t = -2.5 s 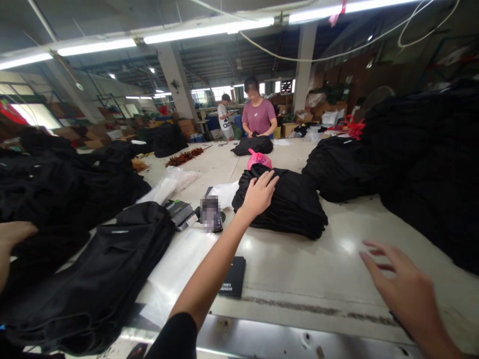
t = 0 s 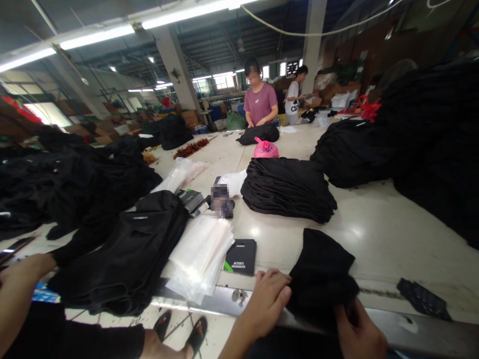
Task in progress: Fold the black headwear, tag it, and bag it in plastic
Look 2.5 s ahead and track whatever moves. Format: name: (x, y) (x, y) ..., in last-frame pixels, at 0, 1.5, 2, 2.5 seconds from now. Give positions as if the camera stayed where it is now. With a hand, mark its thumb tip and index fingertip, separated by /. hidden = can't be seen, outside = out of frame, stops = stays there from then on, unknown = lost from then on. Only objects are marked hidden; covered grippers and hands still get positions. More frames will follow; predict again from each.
black fabric headwear: (320, 274) (323, 285) stops
black and green label card: (240, 256) (240, 256) (243, 256) (255, 254)
left hand: (291, 290)/(296, 288) (288, 278)/(299, 259) (242, 273)/(251, 262) (254, 274)/(272, 262)

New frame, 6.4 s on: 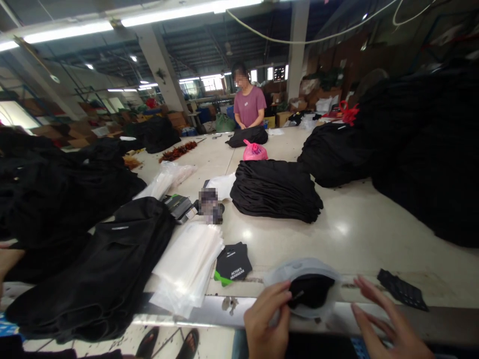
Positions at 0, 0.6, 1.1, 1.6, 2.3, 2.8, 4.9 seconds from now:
black fabric headwear: (311, 291) (358, 340) hidden hidden hidden hidden hidden
black fabric headwear: (276, 176) (276, 176) (282, 174) (288, 207) (309, 288) (326, 282) (323, 274)
black and green label card: (234, 262) (234, 262) (234, 262) (234, 262) (234, 262) (234, 262) (243, 254)
clear plastic bag: (301, 284) (373, 331) hidden hidden hidden hidden hidden
left hand: (284, 302)/(295, 298) (318, 299)/(320, 304) (256, 175)/(258, 172) (261, 234)/(265, 233) (281, 276)/(292, 264) (295, 305)/(299, 295) (261, 285)/(279, 275)

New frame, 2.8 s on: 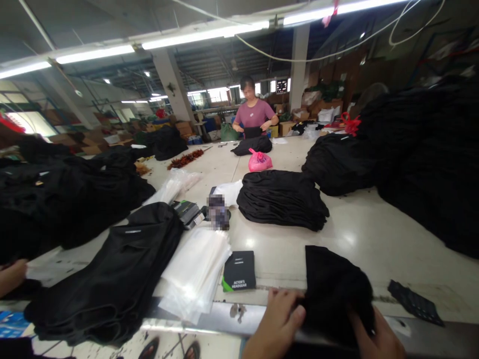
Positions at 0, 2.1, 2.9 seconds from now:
black fabric headwear: (335, 289) (332, 280) (332, 280)
black and green label card: (239, 270) (250, 261) (327, 300)
left hand: (304, 312)/(308, 302) (270, 291)/(288, 280) (238, 284)/(237, 267)
right hand: (345, 304)/(352, 305) (416, 288)/(410, 286) (335, 296)/(337, 289)

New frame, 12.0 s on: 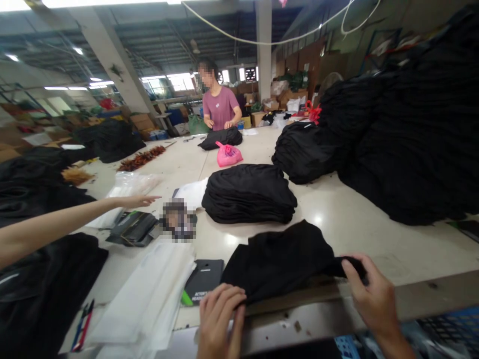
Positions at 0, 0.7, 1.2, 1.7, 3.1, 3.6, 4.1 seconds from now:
black fabric headwear: (281, 261) (289, 277) (303, 296) (297, 280) (279, 272) (284, 280) (284, 285)
left hand: (235, 302)/(245, 294) (246, 298)/(260, 267) (276, 342)/(279, 303) (277, 312)/(295, 296) (314, 301)/(307, 289) (309, 305)/(308, 291) (287, 302)/(287, 275)
right hand: (342, 259)/(341, 255) (281, 355)/(277, 316) (325, 321)/(314, 311) (327, 335)/(310, 305) (374, 282)/(381, 279) unknown

